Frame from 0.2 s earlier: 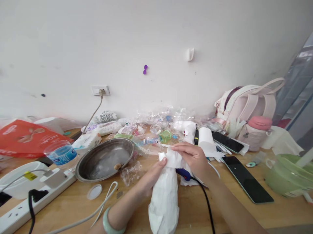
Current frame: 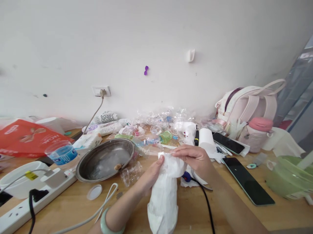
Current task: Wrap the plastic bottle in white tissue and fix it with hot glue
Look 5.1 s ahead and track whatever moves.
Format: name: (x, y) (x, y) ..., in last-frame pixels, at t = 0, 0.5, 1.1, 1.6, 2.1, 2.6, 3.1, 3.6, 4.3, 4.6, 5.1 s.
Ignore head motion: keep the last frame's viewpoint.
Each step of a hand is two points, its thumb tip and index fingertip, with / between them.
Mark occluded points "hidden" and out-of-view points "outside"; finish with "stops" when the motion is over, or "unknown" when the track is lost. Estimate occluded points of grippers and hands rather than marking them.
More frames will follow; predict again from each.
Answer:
tissue-wrapped plastic bottle: (164, 196) (164, 197) (165, 200) (164, 204) (162, 204) (162, 203) (163, 201) (164, 198) (166, 196) stops
white tissue strip: (172, 164) (170, 163) (172, 166) (175, 172) (173, 168) (170, 165) (167, 162) (170, 160) (170, 158) stops
left hand: (166, 154)/(177, 160) (167, 157)/(175, 160) (177, 172)/(178, 169) (176, 177)/(178, 173) (170, 173)/(175, 172) (167, 171)/(176, 178) (165, 171)/(170, 170) (169, 168)/(173, 160) (169, 166)/(172, 159) (169, 168)/(172, 158) (169, 166)/(173, 157)
right hand: (177, 155)/(171, 155) (175, 154)/(162, 156) (179, 161)/(171, 162) (176, 164)/(178, 174) (180, 158)/(180, 161) (174, 168)/(175, 163) (173, 167)/(170, 156) (175, 167)/(174, 156) (176, 163)/(176, 154) stops

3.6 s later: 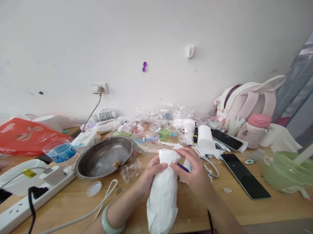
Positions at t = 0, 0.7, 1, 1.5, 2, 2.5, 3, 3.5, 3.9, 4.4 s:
tissue-wrapped plastic bottle: (163, 194) (165, 192) (166, 193) (166, 193) (165, 191) (165, 189) (160, 195) (164, 192) (164, 189) (164, 186)
white tissue strip: (169, 157) (169, 155) (170, 155) (171, 155) (171, 155) (170, 155) (172, 158) (173, 163) (168, 163) (168, 162)
left hand: (168, 164)/(172, 156) (168, 162)/(171, 156) (168, 164)/(171, 155) (168, 162)/(172, 153) (169, 162)/(171, 151) (170, 163)/(170, 151) (165, 165)/(173, 159) (167, 171)/(171, 157) stops
right hand: (173, 163)/(173, 152) (175, 159)/(175, 150) (174, 159)/(176, 151) (175, 159)/(177, 151) (173, 160)/(178, 153) (170, 161)/(177, 152) (181, 155)/(176, 158) (183, 162)/(181, 166) (174, 170)/(170, 167) (176, 165)/(176, 173)

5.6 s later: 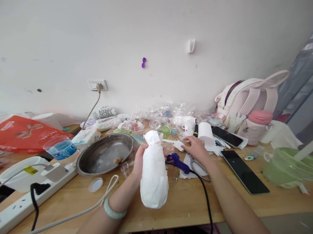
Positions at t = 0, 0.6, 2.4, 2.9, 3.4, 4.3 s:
tissue-wrapped plastic bottle: (154, 172) (159, 173) (160, 169) (151, 159) (154, 161) (164, 163)
blue hot glue gun: (178, 162) (178, 162) hidden (182, 140) (186, 138) (186, 140)
small white tissue piece: (179, 145) (184, 134) (186, 136) hidden hidden hidden
left hand: (151, 145)/(163, 148) (156, 146)/(168, 153) (153, 147)/(160, 147) (142, 139)/(153, 139) (147, 144)/(154, 144) (152, 145)/(164, 144)
right hand: (183, 146)/(182, 142) (190, 133)/(188, 135) unknown

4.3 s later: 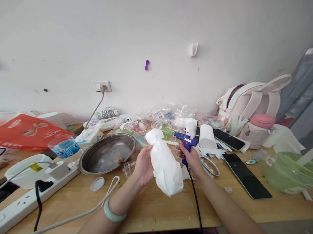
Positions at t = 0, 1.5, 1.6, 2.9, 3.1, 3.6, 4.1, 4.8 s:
blue hot glue gun: (187, 142) (188, 144) (188, 144) (186, 146) (186, 145) (186, 146) (187, 145) (195, 135)
left hand: (154, 146)/(165, 145) (160, 144)/(161, 143) (161, 145)/(161, 142) (166, 148)/(159, 143) (166, 148)/(159, 143) (165, 147)/(159, 142) (165, 147)/(160, 143) (162, 145)/(163, 146)
right hand: (178, 144)/(179, 146) (183, 152)/(181, 150) (183, 151)/(182, 151) (183, 154)/(182, 153) (184, 153)/(180, 151) (186, 154)/(184, 153) (186, 154)/(185, 153) (188, 142)/(187, 144)

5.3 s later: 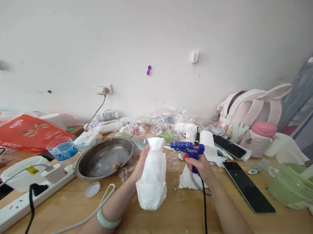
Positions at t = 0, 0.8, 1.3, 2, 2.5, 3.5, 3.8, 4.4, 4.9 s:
tissue-wrapped plastic bottle: (160, 175) (155, 176) (157, 175) (160, 175) (164, 173) (168, 169) (168, 169) (164, 171) (161, 170)
blue hot glue gun: (189, 149) (185, 151) (184, 151) (195, 141) (186, 147) stops
right hand: (184, 158)/(183, 157) (182, 161)/(182, 161) (181, 161)/(181, 161) (189, 148)/(189, 150) (175, 155)/(180, 156) (175, 157)/(178, 150) (174, 158)/(177, 150) (178, 155)/(179, 156) (176, 157)/(175, 156)

